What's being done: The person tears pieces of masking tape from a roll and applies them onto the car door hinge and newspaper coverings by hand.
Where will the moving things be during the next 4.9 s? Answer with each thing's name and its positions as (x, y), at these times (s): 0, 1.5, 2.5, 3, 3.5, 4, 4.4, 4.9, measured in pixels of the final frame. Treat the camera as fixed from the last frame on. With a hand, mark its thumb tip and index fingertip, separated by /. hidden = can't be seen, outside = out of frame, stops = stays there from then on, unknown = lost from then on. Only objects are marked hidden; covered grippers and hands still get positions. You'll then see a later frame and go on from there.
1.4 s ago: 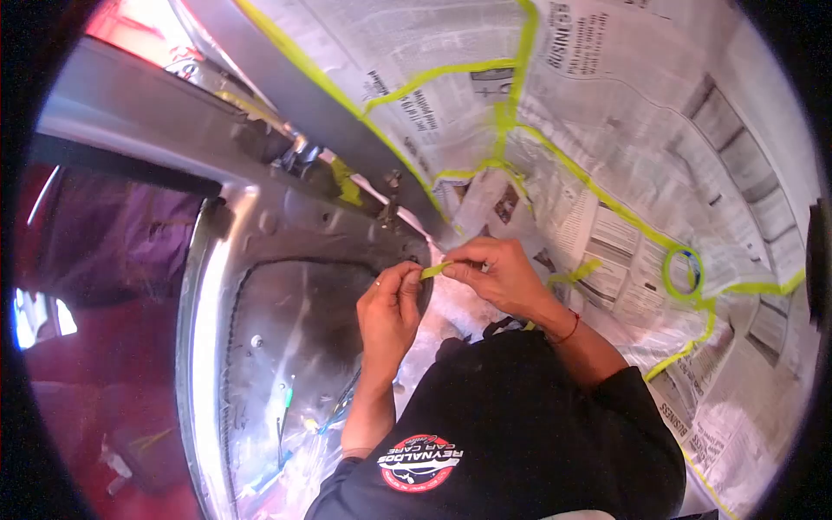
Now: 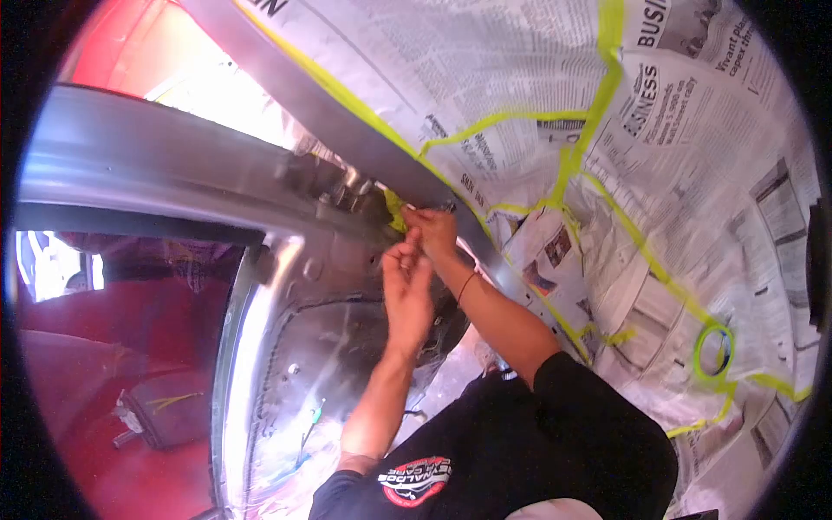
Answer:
left hand: (424, 257)/(416, 240) (363, 206)/(384, 198) (364, 207)/(390, 198) (355, 203)/(379, 196) (355, 198)/(381, 190) (350, 200)/(377, 183) (419, 341)/(428, 303) (473, 396)/(463, 377)
right hand: (405, 211)/(409, 220) (420, 244)/(412, 217) (418, 249)/(415, 209) (422, 249)/(417, 210) (419, 241)/(404, 204) (417, 242)/(404, 201) (425, 240)/(411, 220) (423, 239)/(407, 225)

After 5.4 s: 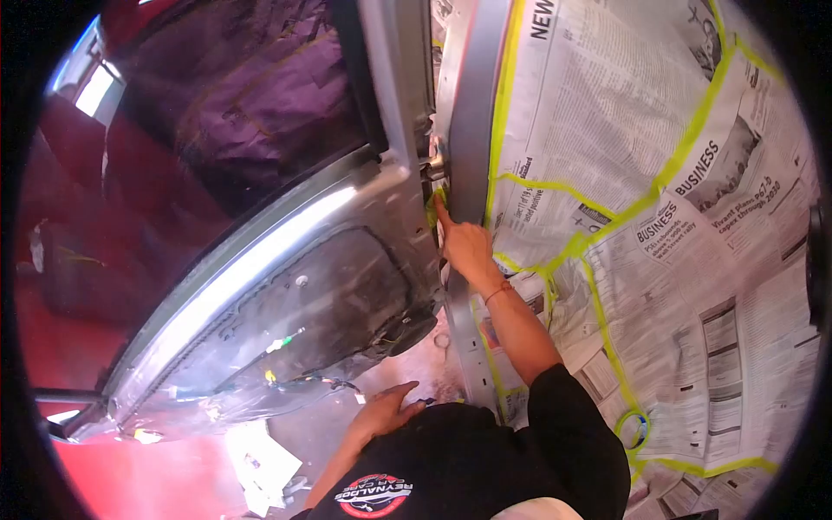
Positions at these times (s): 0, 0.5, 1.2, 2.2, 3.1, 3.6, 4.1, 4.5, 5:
left hand: (422, 406)/(414, 383) (422, 408)/(415, 383) (416, 406)/(406, 387) (435, 401)/(426, 379) (386, 466)/(382, 445) (378, 491)/(377, 479) (379, 485)/(376, 466) (376, 491)/(372, 476) (384, 483)/(379, 470)
right hand: (451, 237)/(438, 197) (447, 218)/(438, 187) (476, 239)/(463, 223) (690, 484)/(721, 488) outside (406, 502)/(417, 496) (588, 449)/(601, 444) (577, 394)/(609, 390) (620, 432)/(632, 433)

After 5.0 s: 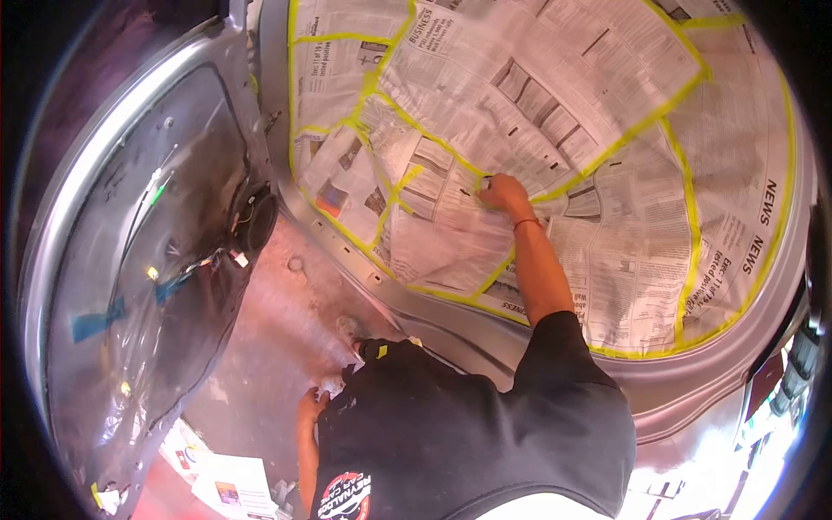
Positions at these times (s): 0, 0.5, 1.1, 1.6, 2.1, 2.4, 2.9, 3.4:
roll of yellow-green masking tape: (489, 187) (479, 153) (459, 147) (434, 124) (390, 130) stops
left hand: (328, 392)/(315, 387) (321, 411)/(322, 414) (316, 430)/(319, 432) (312, 411)/(314, 415) (282, 340)/(283, 351) (303, 295)/(296, 304) (312, 302)/(305, 315) (302, 299)/(293, 311)
right hand: (482, 188)/(494, 188) (443, 160)/(466, 151) (418, 161)/(453, 141) (423, 122)/(441, 119) (393, 119)/(389, 127) (402, 120)/(396, 125) stops

